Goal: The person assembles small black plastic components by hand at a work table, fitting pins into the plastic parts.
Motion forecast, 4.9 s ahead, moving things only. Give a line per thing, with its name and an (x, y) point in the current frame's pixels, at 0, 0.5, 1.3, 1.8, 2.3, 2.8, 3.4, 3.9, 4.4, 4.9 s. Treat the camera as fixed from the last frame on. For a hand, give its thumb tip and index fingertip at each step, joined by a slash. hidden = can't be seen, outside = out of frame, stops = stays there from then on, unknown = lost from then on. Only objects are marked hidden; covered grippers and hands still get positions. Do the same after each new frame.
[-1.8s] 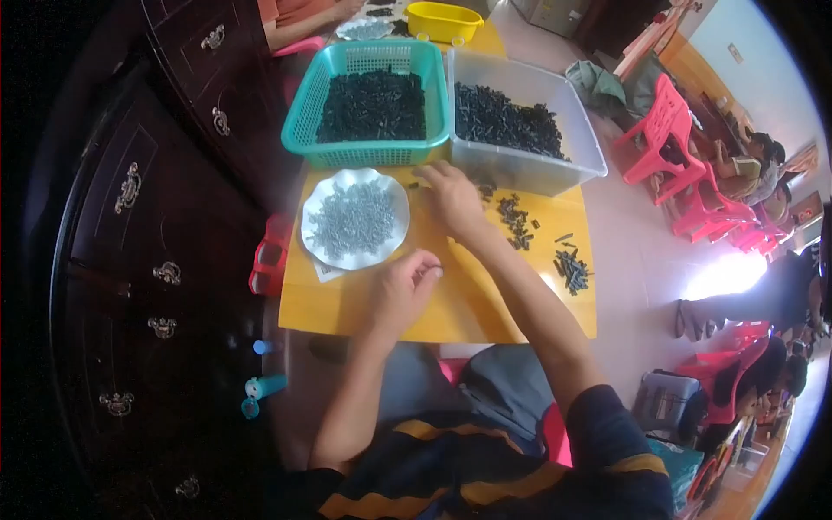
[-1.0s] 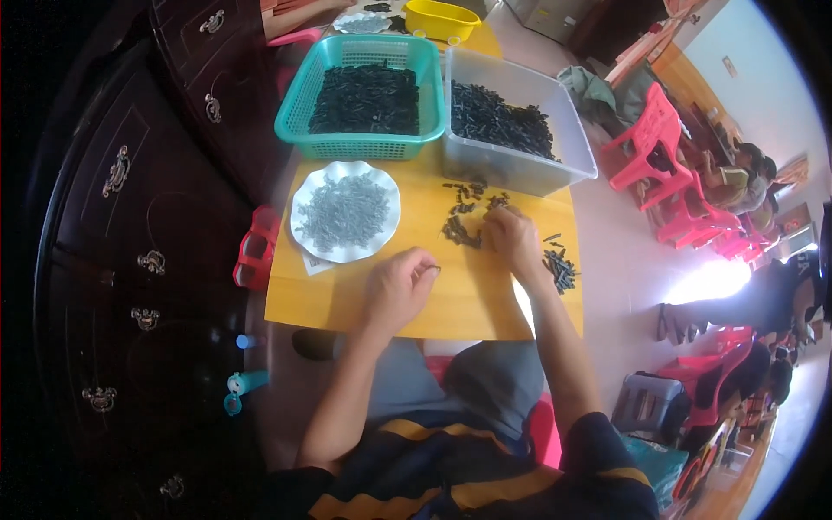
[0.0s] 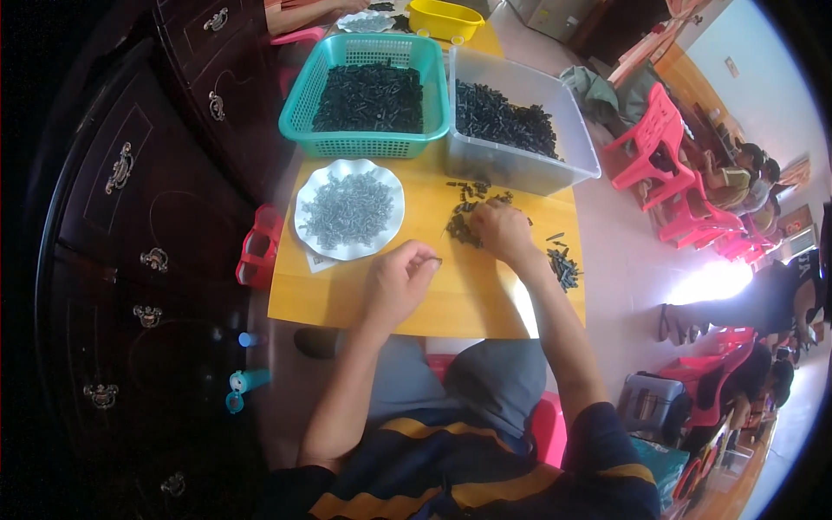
small black plastic part: (437, 259) (439, 254) (462, 278) (467, 283) (444, 253) (449, 257) (447, 255) (449, 256) (455, 265) (458, 271)
small black plastic pin piece: hidden hidden hidden hidden hidden hidden hidden (476, 246) (475, 261) (468, 269)
left hand: (431, 262)/(429, 257) (431, 255)/(436, 254) (453, 281)/(457, 276) (463, 286)/(462, 278) (439, 261)/(444, 257) (445, 263)/(446, 259) (443, 262)/(445, 259) (444, 264)/(446, 261) (451, 272)/(451, 264) (452, 277)/(449, 268)
right hand: (479, 223)/(479, 225) (485, 227)/(488, 228) (470, 281)/(472, 278) (475, 271)/(476, 267) (487, 240)/(490, 234) (482, 248)/(486, 237) (476, 238)/(478, 235) (475, 251)/(484, 250) (482, 261)/(479, 252) (475, 272)/(473, 262)

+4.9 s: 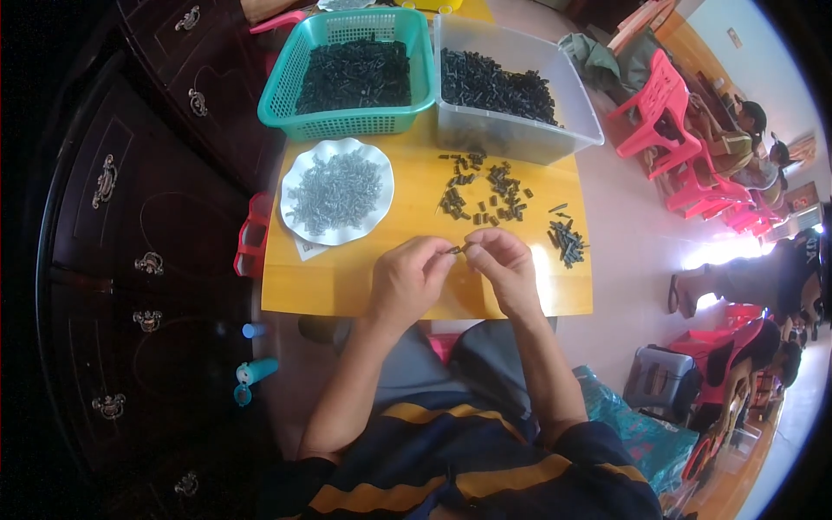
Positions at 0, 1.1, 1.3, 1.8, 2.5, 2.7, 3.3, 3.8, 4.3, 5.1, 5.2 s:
small black plastic part: (454, 250) (459, 259) (462, 262) (463, 265) (466, 271) (467, 273) (469, 278) (465, 280) stops
small black plastic pin piece: (464, 247) (466, 259) (468, 262) (467, 266) (468, 273) (469, 275) (470, 280) (466, 282) stops
left hand: (447, 256)/(444, 247) (450, 264)/(447, 255) (450, 267)/(449, 258) (456, 273)/(457, 260) (452, 277)/(454, 266) (453, 279)/(456, 267) (468, 290)/(477, 266) (463, 291)/(474, 263) (470, 297)/(481, 262) (463, 292)/(467, 270) (466, 291)/(467, 275)
right hand: (472, 249)/(469, 240) (476, 255)/(465, 252) (477, 257)/(466, 253) (478, 260)/(470, 257) (467, 267)/(465, 270) (468, 268)/(466, 271) (475, 277)/(477, 262) (475, 275)/(470, 260) (474, 276)/(463, 269) (471, 272)/(455, 279) (471, 274)/(453, 282)

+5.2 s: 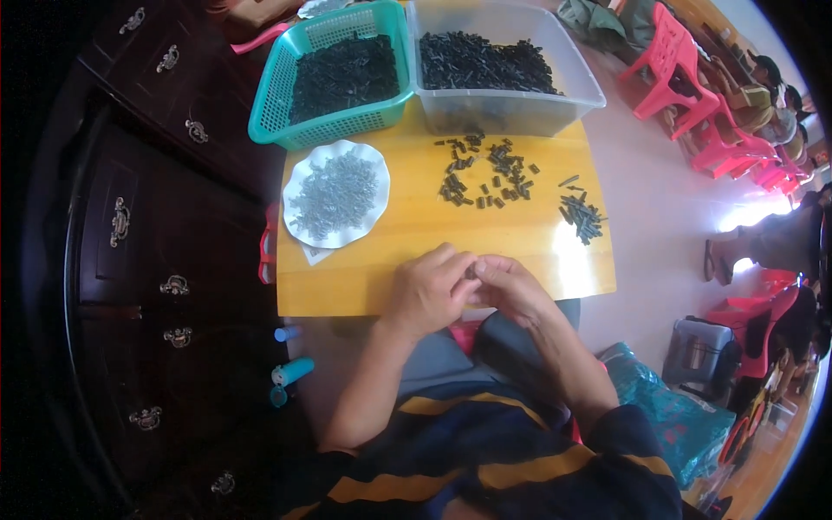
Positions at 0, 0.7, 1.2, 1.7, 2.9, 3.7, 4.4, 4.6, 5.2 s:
left hand: (474, 281)/(473, 264) (476, 276)/(476, 263) (447, 258)/(440, 243) (450, 268)/(443, 265) (449, 267)/(439, 263) (449, 254)/(453, 247) unknown
right hand: (480, 263)/(463, 273) (477, 265)/(467, 269) (416, 80)/(418, 73) (468, 165)/(473, 162) (473, 172)/(482, 169) (461, 249)/(468, 243) (473, 187)/(476, 181) (476, 185)/(478, 181) (461, 168)/(455, 165)

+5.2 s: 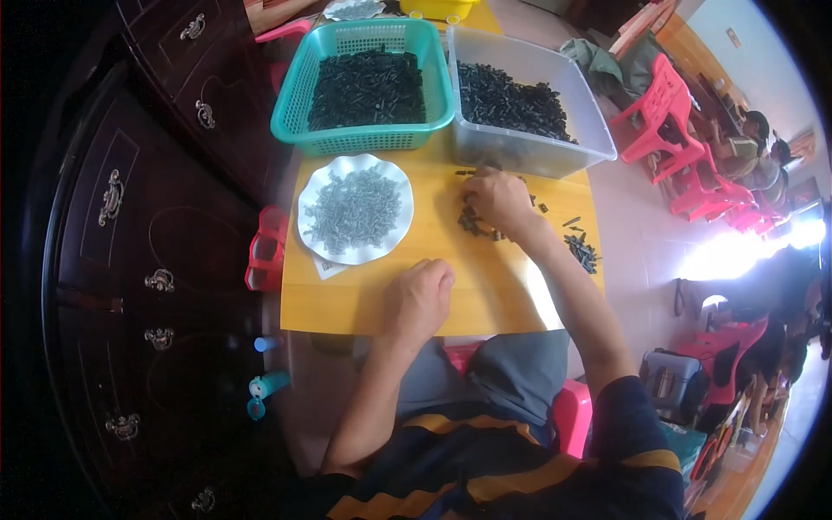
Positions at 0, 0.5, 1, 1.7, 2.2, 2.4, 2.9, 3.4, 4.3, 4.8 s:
small black plastic part: hidden (498, 246) (518, 286) (519, 294) (531, 288) (531, 285) (531, 284) (524, 289) (526, 302) (522, 313)
small black plastic pin piece: hidden hidden hidden hidden hidden hidden hidden (516, 288) (524, 303) (518, 312)
left hand: (448, 276)/(444, 276) (451, 274)/(449, 272) (485, 290)/(483, 286) (510, 296)/(508, 291) (479, 254)/(482, 240) (470, 240)/(476, 228) (481, 242)/(479, 239) (512, 291)/(514, 277) (518, 305)/(525, 290) (509, 316)/(516, 296)
right hand: (473, 197)/(467, 194) (503, 247)/(500, 247) (526, 284)/(519, 278) (526, 295)/(519, 289) (541, 290)/(532, 287) (542, 286)/(533, 283) (541, 284)/(530, 281) (530, 292)/(524, 284) (532, 300)/(524, 295) (531, 315)/(528, 309)

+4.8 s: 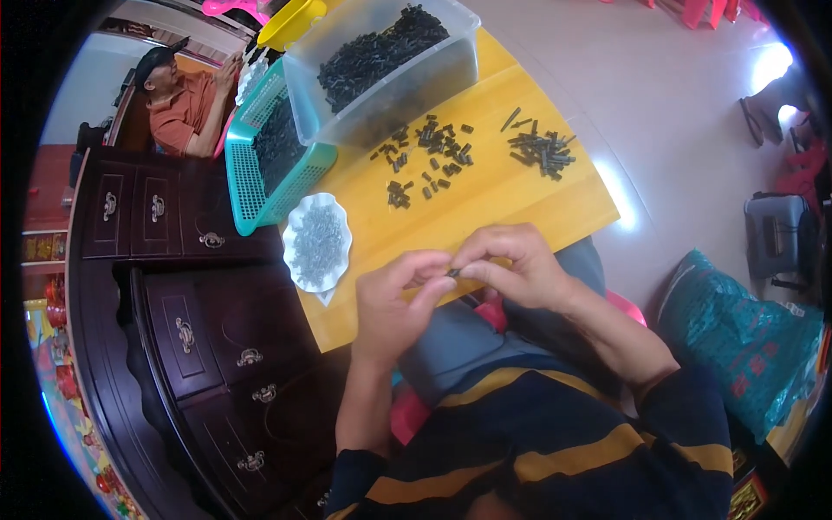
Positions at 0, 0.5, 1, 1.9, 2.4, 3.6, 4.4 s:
small black plastic part: (456, 272) (455, 268) (462, 263) (461, 250) (459, 260) hidden hidden
small black plastic pin piece: (451, 273) (453, 275) (461, 274) (460, 260) (460, 270) (436, 264) hidden
left hand: (448, 279)/(442, 257) (458, 284)/(440, 247) (474, 286)/(458, 247) (461, 269)/(450, 267) (469, 282)/(453, 243) (441, 275)/(440, 260) (399, 223)/(393, 202)
right hand: (466, 270)/(459, 265) (465, 263)/(451, 259) (470, 254)/(459, 242) (470, 247)/(459, 236) (465, 256)/(454, 242) (495, 217)/(486, 211) (485, 226)/(479, 222)

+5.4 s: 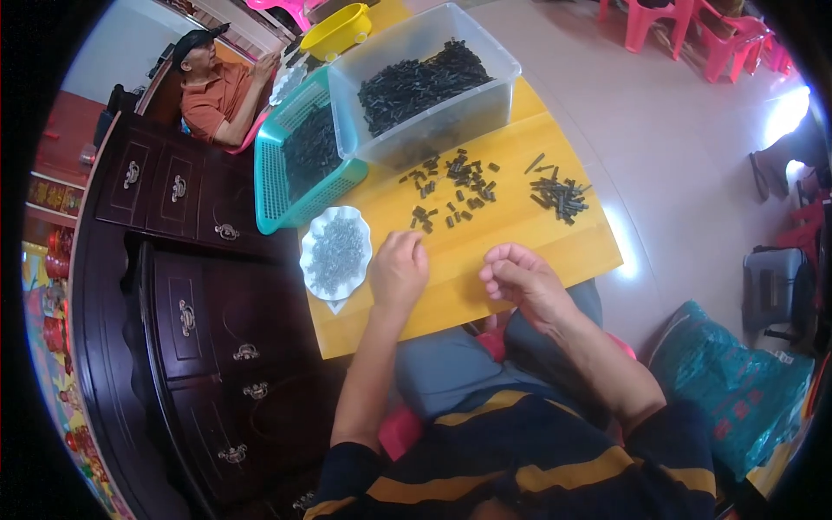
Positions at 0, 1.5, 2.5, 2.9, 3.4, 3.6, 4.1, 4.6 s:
small black plastic part: hidden (483, 272) (478, 272) (471, 285) (469, 334) (468, 351) (466, 331) (477, 287)
small black plastic pin piece: hidden hidden hidden hidden (446, 340) (452, 360) hidden hidden
left hand: (421, 246)/(419, 237) (432, 185)/(428, 184) (435, 258)/(434, 259) (440, 290)/(440, 280) (448, 338)/(442, 327) (447, 360)/(440, 349) (448, 311)/(444, 294) (462, 224)/(454, 214)
right hand: (495, 264)/(490, 259) (491, 259)/(482, 270) (485, 267)/(480, 270) (479, 280)/(472, 281) (478, 330)/(472, 325) (477, 351)/(472, 347) (474, 324)/(467, 325) (485, 281)/(477, 282)

